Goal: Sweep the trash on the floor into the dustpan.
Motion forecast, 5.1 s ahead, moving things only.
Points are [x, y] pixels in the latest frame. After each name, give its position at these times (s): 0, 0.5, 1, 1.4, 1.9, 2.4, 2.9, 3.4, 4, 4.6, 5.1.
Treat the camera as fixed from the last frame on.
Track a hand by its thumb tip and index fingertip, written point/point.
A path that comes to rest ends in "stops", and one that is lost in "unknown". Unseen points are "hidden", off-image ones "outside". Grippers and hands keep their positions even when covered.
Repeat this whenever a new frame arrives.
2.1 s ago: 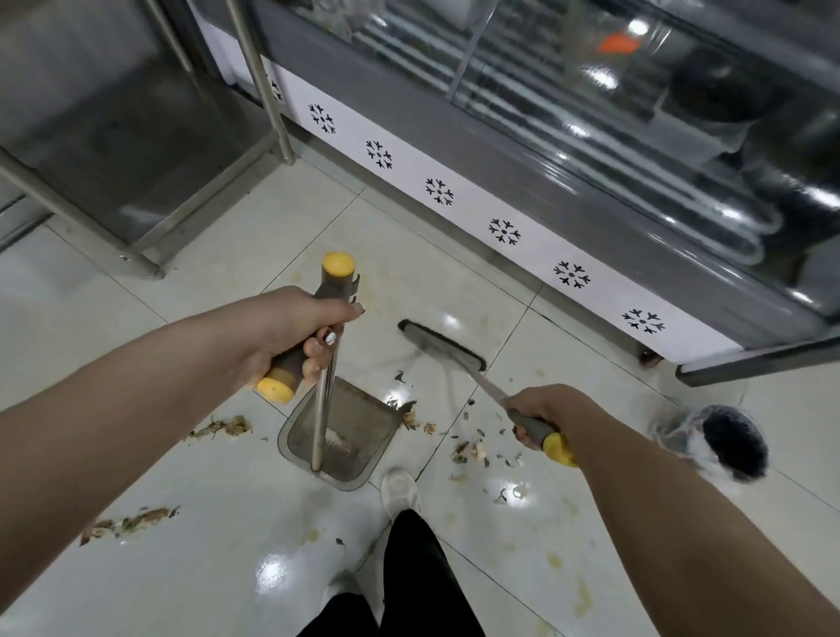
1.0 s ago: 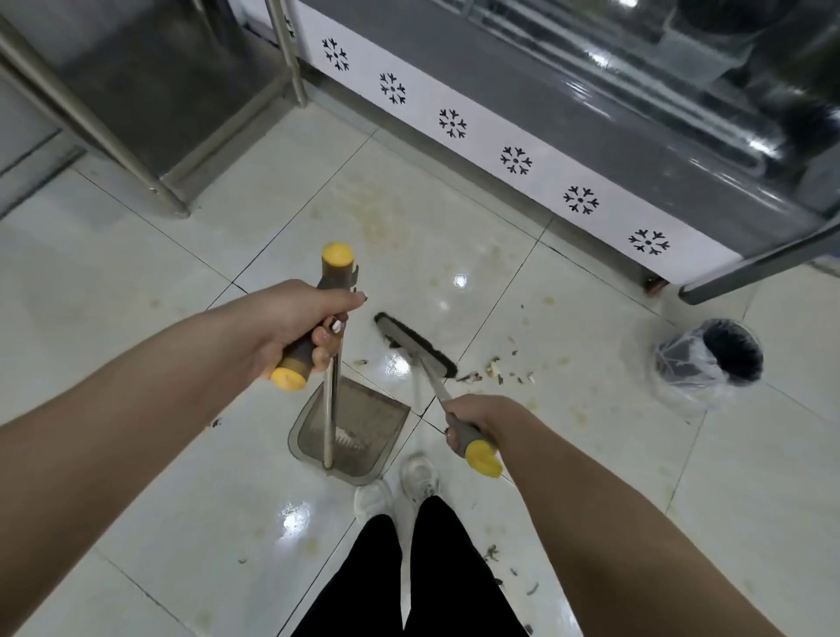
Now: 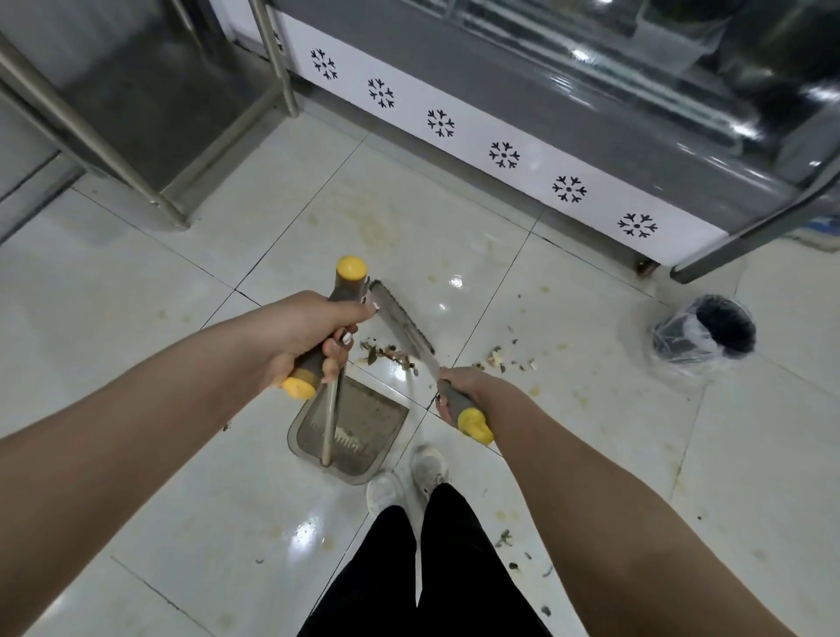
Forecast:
long-handled gray dustpan: [345, 423] [446, 419] [516, 444] [448, 483] [365, 479] [249, 485] [227, 472] [201, 529] outside outside outside
gray broom with yellow tip: [427, 357] [561, 360] [537, 400] [536, 397] [463, 419] [384, 390] [357, 376] [295, 378] [208, 466] [147, 388] [108, 413]
pile of food scraps: [390, 356] [467, 364] [540, 388] [493, 418] [418, 406] [274, 407] [262, 380] [179, 443] [60, 522] outside outside
left hand: [380, 310]/[349, 325] [492, 321]/[467, 333] [556, 342]/[532, 347] [504, 362]/[476, 371] [415, 361]/[383, 377] [294, 357]/[254, 377] [232, 352]/[198, 380] [160, 407]/[118, 453] outside outside outside
right hand: [435, 376]/[439, 389] [557, 390]/[557, 406] [540, 420]/[545, 432] [555, 414]/[560, 434] [460, 451]/[460, 458] [408, 399]/[415, 418] [366, 405]/[366, 411] [317, 374]/[329, 382] [233, 468]/[236, 475] [174, 389]/[177, 393] [128, 400]/[141, 396]

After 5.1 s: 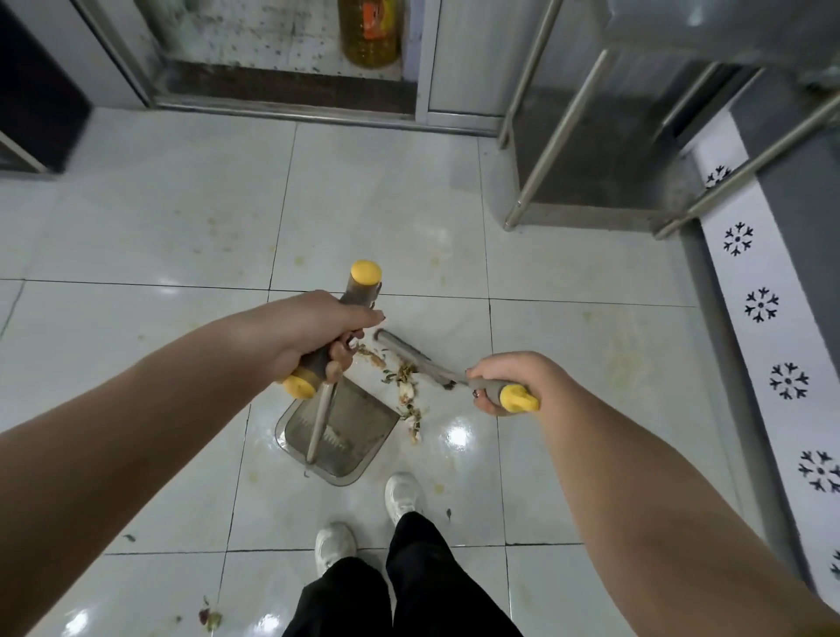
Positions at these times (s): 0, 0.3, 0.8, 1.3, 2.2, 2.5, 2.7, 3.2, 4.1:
long-handled gray dustpan: [335, 424] [299, 434] [268, 400] [250, 439] [263, 603] [318, 616] outside outside outside
gray broom with yellow tip: [446, 374] [417, 342] [359, 313] [380, 367] [432, 422] [442, 459] [440, 492] outside outside
pile of food scraps: [403, 384] [382, 375] [360, 350] [359, 382] [387, 462] [387, 462] [397, 447] [396, 415] [396, 415]
left hand: [386, 318]/[354, 333] [330, 313]/[295, 333] [274, 302]/[242, 323] [273, 331]/[234, 353] [304, 458]/[257, 486] [341, 474]/[301, 505] [364, 513]/[323, 547] outside outside
right hand: [464, 381]/[475, 391] [437, 344]/[451, 360] [371, 325]/[387, 336] [408, 391]/[427, 397] [442, 456]/[452, 471] [442, 493]/[445, 513] [452, 509]/[458, 526] outside outside

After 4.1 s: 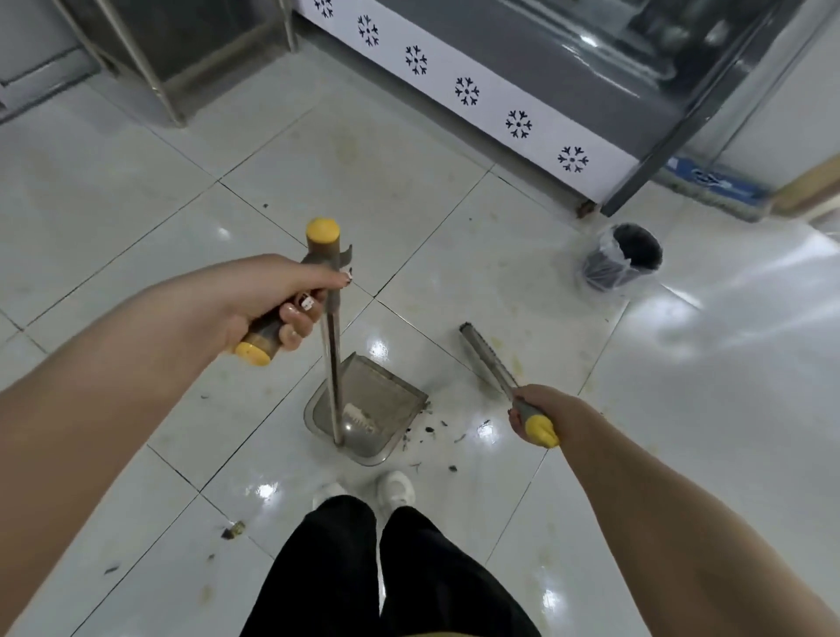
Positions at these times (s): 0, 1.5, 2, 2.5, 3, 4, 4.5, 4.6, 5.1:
long-handled gray dustpan: [360, 402] [496, 565] outside outside outside outside [131, 591] [109, 586] outside
gray broom with yellow tip: [501, 378] [599, 464] [507, 478] [495, 503] [415, 531] [388, 498] [313, 397] [290, 395] [259, 428]
left hand: [352, 278]/[317, 292] [510, 459]/[490, 484] [473, 523]/[453, 562] [388, 602]/outside outside outside [80, 492]/[27, 544] [62, 484]/[4, 535] outside
right hand: [506, 395]/[510, 403] [604, 489]/[610, 500] [508, 508]/[516, 513] [506, 530]/[508, 532] [417, 541]/[415, 548] [394, 509]/[388, 512] [286, 417]/[278, 415] [272, 404]/[265, 406] [270, 449]/[261, 452]

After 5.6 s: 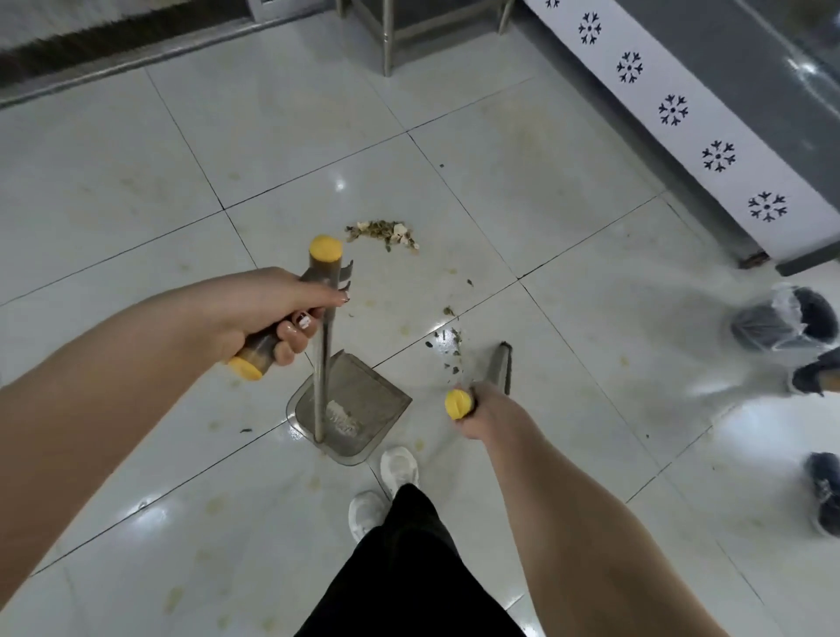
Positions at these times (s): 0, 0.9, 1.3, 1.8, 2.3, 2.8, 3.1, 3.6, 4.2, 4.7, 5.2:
long-handled gray dustpan: [344, 401] [336, 204] [276, 144] [227, 121] [205, 122] [171, 163] [111, 251] outside outside outside outside
gray broom with yellow tip: [493, 380] [488, 263] [399, 216] [393, 198] [363, 215] [333, 193] [313, 267] [247, 361] [32, 479] outside outside
left hand: [351, 299]/[318, 309] [358, 134]/[323, 123] [308, 92]/[268, 73] [291, 86]/[259, 69] [271, 85]/[238, 68] [243, 110]/[202, 89] [187, 158]/[136, 147] [10, 232]/outside outside outside outside
right hand: [456, 391]/[457, 382] [471, 281]/[472, 281] [382, 230]/[375, 231] [395, 212]/[383, 212] [347, 220]/[331, 210] [354, 215]/[345, 214] [327, 275]/[317, 284] [258, 362]/[255, 373] [66, 483]/[6, 518] outside outside

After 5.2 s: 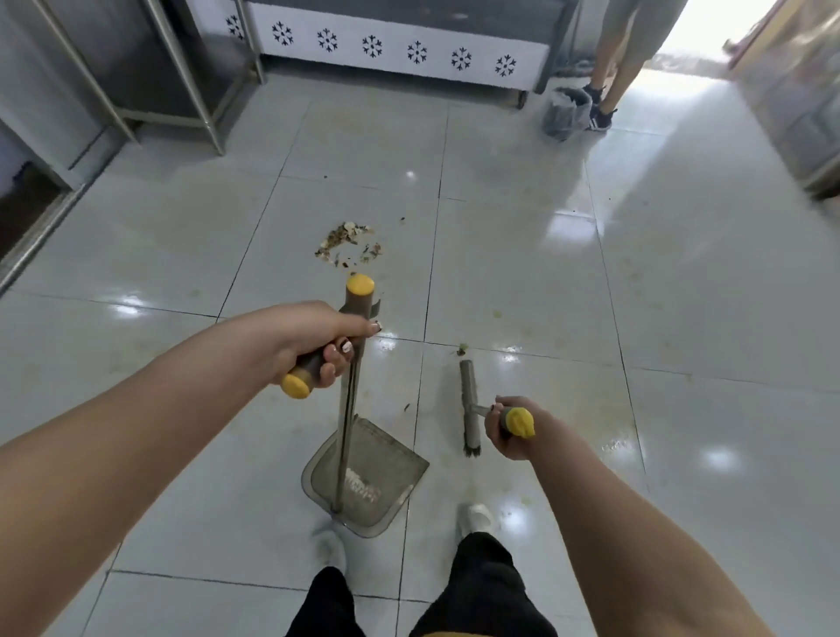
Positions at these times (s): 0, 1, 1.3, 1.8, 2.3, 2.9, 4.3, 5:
long-handled gray dustpan: [361, 468] [209, 372] [239, 324] [307, 224] [303, 191] [238, 148] [251, 84] [341, 81]
gray broom with yellow tip: [479, 411] [373, 337] [420, 334] [438, 269] [397, 224] [380, 245] [339, 147] [453, 162]
left hand: [378, 331]/[353, 341] [250, 304]/[225, 307] [284, 259]/[255, 256] [332, 186]/[312, 188] [328, 144]/[306, 140] [270, 105]/[246, 100] [267, 60]/[250, 56] [358, 60]/[344, 58]
right hand: [488, 399]/[494, 410] [392, 353]/[386, 359] [421, 343]/[412, 348] [427, 286]/[423, 285] [411, 234]/[411, 234] [362, 249]/[360, 247] [346, 151]/[341, 144] [444, 172]/[441, 177]

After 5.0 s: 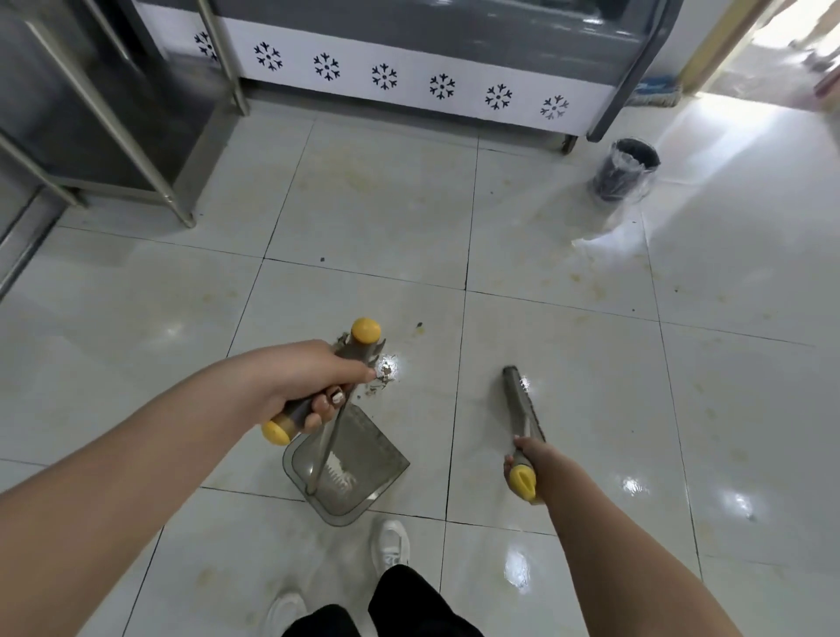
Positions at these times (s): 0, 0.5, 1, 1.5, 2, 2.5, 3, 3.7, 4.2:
long-handled gray dustpan: [343, 457] [320, 469] [217, 544] outside outside [209, 510] [287, 461] [286, 435] [267, 414]
gray broom with yellow tip: [524, 426] [420, 393] [395, 411] [331, 437] [281, 419] [312, 383] [370, 340] [363, 330] [375, 298]
pile of food scraps: [382, 372] [382, 372] [382, 372] [382, 372] [382, 372] [382, 372] [357, 351] [357, 348] [350, 359]
left hand: [376, 380]/[349, 385] [368, 379]/[339, 390] [281, 430]/[239, 453] [172, 490]/[125, 523] [123, 506]/[74, 546] [208, 418]/[178, 448] [263, 375]/[238, 401] [270, 353]/[244, 373] [252, 335]/[224, 352]
right hand: [509, 440]/[505, 458] [438, 396]/[445, 406] [390, 422]/[387, 437] [340, 438]/[339, 457] [308, 429]/[319, 438] [341, 353]/[346, 353] [392, 325]/[405, 331] [382, 313]/[394, 318] [403, 289]/[426, 299]

